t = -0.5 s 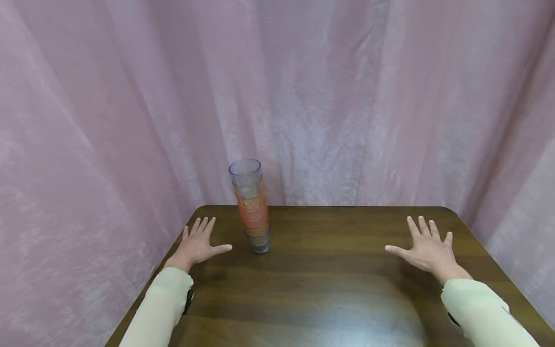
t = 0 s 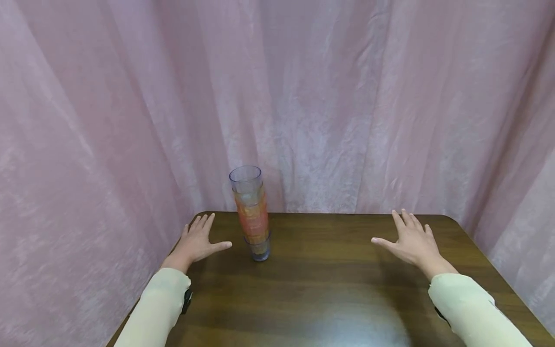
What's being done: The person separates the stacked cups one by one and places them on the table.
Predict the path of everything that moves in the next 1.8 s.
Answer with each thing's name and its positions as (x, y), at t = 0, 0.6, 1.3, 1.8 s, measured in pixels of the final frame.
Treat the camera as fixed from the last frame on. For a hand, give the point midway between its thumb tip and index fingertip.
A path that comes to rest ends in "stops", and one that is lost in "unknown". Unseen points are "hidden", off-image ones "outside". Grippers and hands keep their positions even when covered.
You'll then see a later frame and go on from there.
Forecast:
right hand: (381, 224) (359, 213) (339, 203) (325, 197)

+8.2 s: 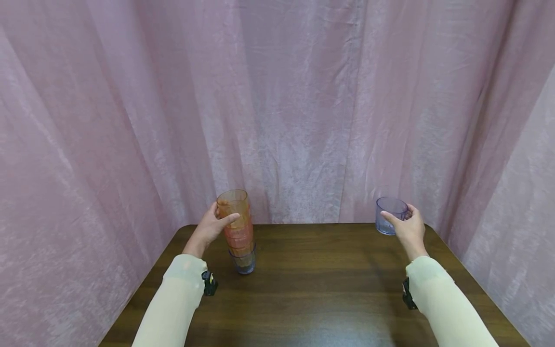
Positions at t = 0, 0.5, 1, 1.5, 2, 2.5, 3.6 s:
clear blue plastic cup: (389, 216) (396, 234) (401, 245) stops
right hand: (393, 207) (398, 228) (404, 238) (406, 241) (410, 235) (407, 213) (342, 183)

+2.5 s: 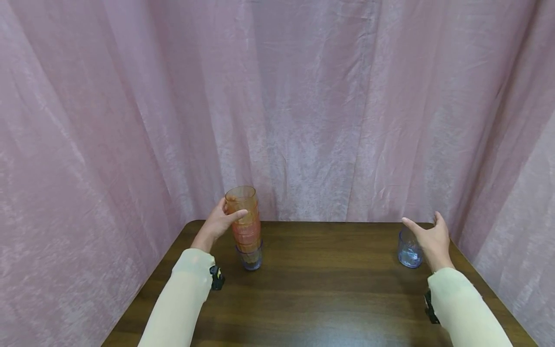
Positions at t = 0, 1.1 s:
right hand: (418, 215) (352, 182)

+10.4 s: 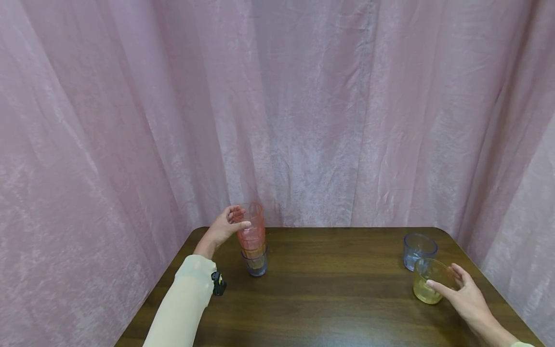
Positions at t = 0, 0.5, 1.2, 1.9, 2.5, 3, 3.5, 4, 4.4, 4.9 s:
left hand: (243, 213) (240, 217) (243, 224) stops
right hand: (441, 269) (442, 258) (412, 231) (350, 220) (304, 209) (271, 208) (258, 209) (249, 208) stops

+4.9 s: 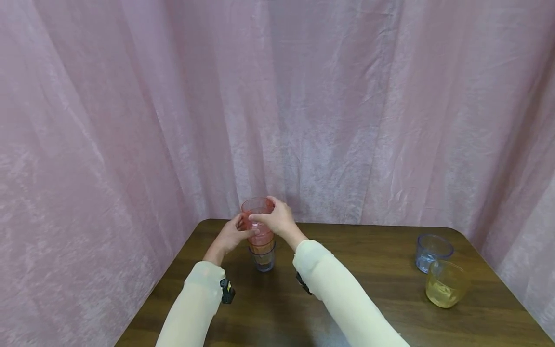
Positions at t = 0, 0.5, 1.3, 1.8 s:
clear pink plastic cup: (258, 215) (255, 208) (270, 195) (283, 194)
right hand: (257, 205) (255, 196) (268, 184) (281, 182)

